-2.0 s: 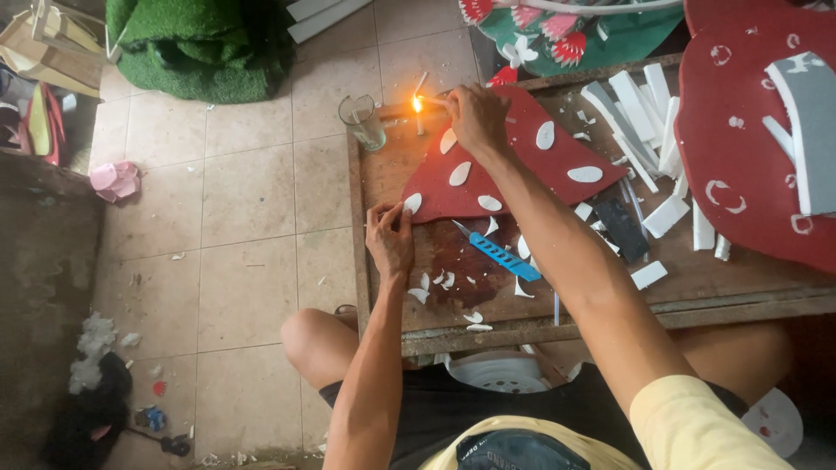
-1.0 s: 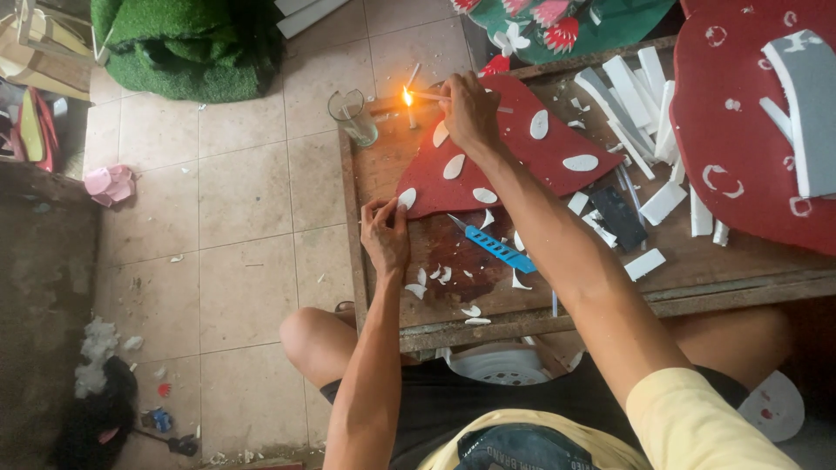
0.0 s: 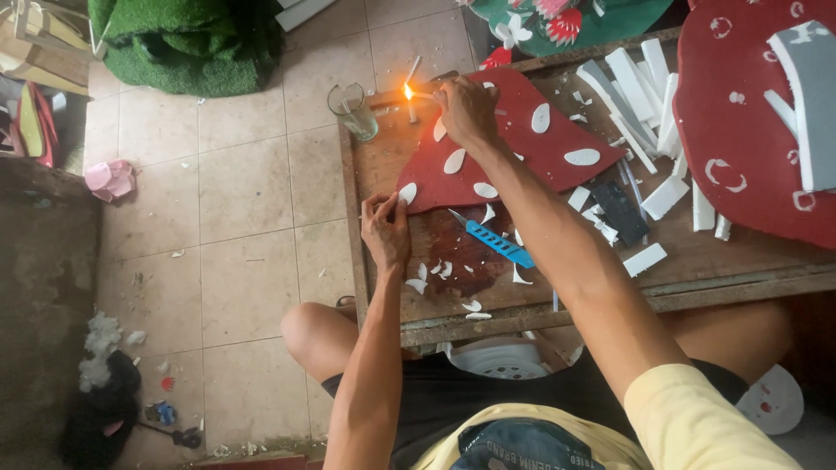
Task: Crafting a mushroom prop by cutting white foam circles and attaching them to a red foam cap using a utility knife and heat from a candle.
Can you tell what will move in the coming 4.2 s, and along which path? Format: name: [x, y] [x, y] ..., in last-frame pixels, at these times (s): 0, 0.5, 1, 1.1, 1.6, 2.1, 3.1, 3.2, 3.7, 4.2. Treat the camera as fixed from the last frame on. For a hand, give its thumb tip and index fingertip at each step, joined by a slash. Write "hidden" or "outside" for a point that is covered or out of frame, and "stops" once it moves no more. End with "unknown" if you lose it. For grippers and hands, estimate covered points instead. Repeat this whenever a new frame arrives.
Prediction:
translucent hot glue stick: [455, 102] [455, 99] [449, 114] [445, 122] [443, 136] [479, 199] [451, 188] [448, 181] [465, 172] [445, 183]
white foam oval spot: [408, 193] [408, 193] [408, 193] [408, 193] [405, 198] [383, 197] [388, 194] [387, 195] [402, 196] [409, 199]
left hand: [403, 201]/[397, 195] [402, 201]/[396, 195] [406, 201]/[397, 192] [407, 201]/[398, 192] [411, 205]/[387, 187] [394, 205]/[377, 199] [397, 202]/[382, 195] [396, 203]/[382, 195] [409, 203]/[394, 196] [412, 208]/[400, 194]
right hand: [438, 92]/[441, 96] [446, 97]/[449, 91] [444, 104]/[450, 115] [440, 112]/[448, 123] [437, 139]/[438, 132] [467, 202]/[466, 195] [425, 192]/[426, 197] [422, 193]/[423, 197] [448, 182]/[453, 170] [431, 189]/[430, 186]

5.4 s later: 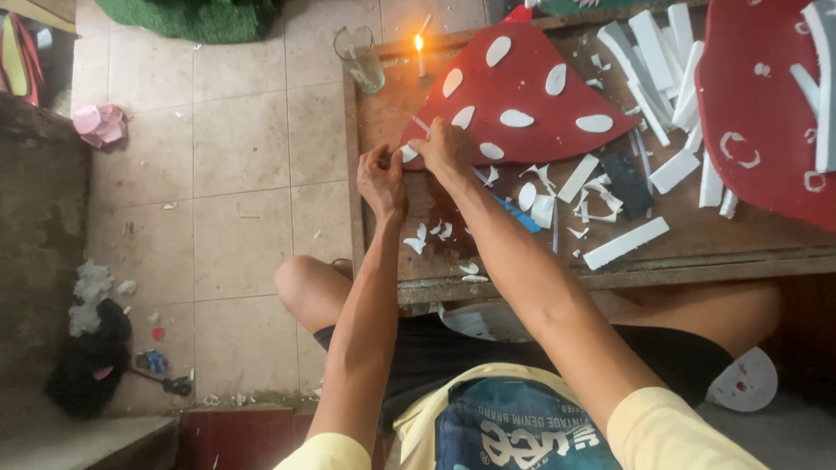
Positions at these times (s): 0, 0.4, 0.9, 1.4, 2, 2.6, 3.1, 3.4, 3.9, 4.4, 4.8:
translucent hot glue stick: [434, 134] [475, 149] [612, 196] [562, 193] [476, 178] [460, 165] [471, 67] stops
white foam oval spot: [408, 153] [410, 152] [423, 174] [425, 170] [425, 168] [426, 164] stops
left hand: [404, 153]/[389, 147] [400, 146]/[390, 148] [425, 169]/[398, 149] [425, 168]/[431, 157] [423, 175]/[431, 167] [425, 172]/[431, 162] [422, 167]/[431, 158] stops
right hand: [414, 145]/[431, 144] [445, 153]/[458, 155] [578, 183]/[579, 188] [530, 194]/[549, 189] [468, 175]/[464, 171] [453, 164]/[444, 163] [457, 52]/[446, 47] [447, 52]/[445, 55] [447, 49]/[448, 58] stops

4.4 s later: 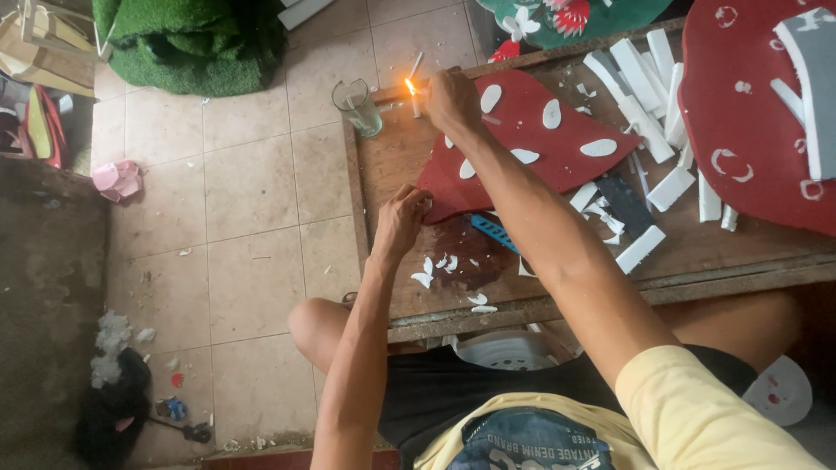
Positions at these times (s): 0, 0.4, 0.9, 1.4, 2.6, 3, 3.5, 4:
translucent hot glue stick: [457, 106] [458, 106] [491, 165] [477, 195] [502, 189] [469, 118] [461, 104] [464, 101]
left hand: [421, 207]/[430, 198] [420, 206]/[430, 198] [423, 207]/[432, 201] [424, 209]/[434, 202] [434, 218]/[435, 212] [473, 307]/[483, 314] [271, 312]/[282, 298] [335, 271]/[340, 269]
right hand: [433, 94]/[442, 98] [437, 94]/[440, 103] [463, 160]/[463, 171] [456, 190]/[461, 207] [492, 192]/[493, 187] [466, 118]/[459, 116] [446, 93]/[444, 97] [440, 94]/[445, 93]

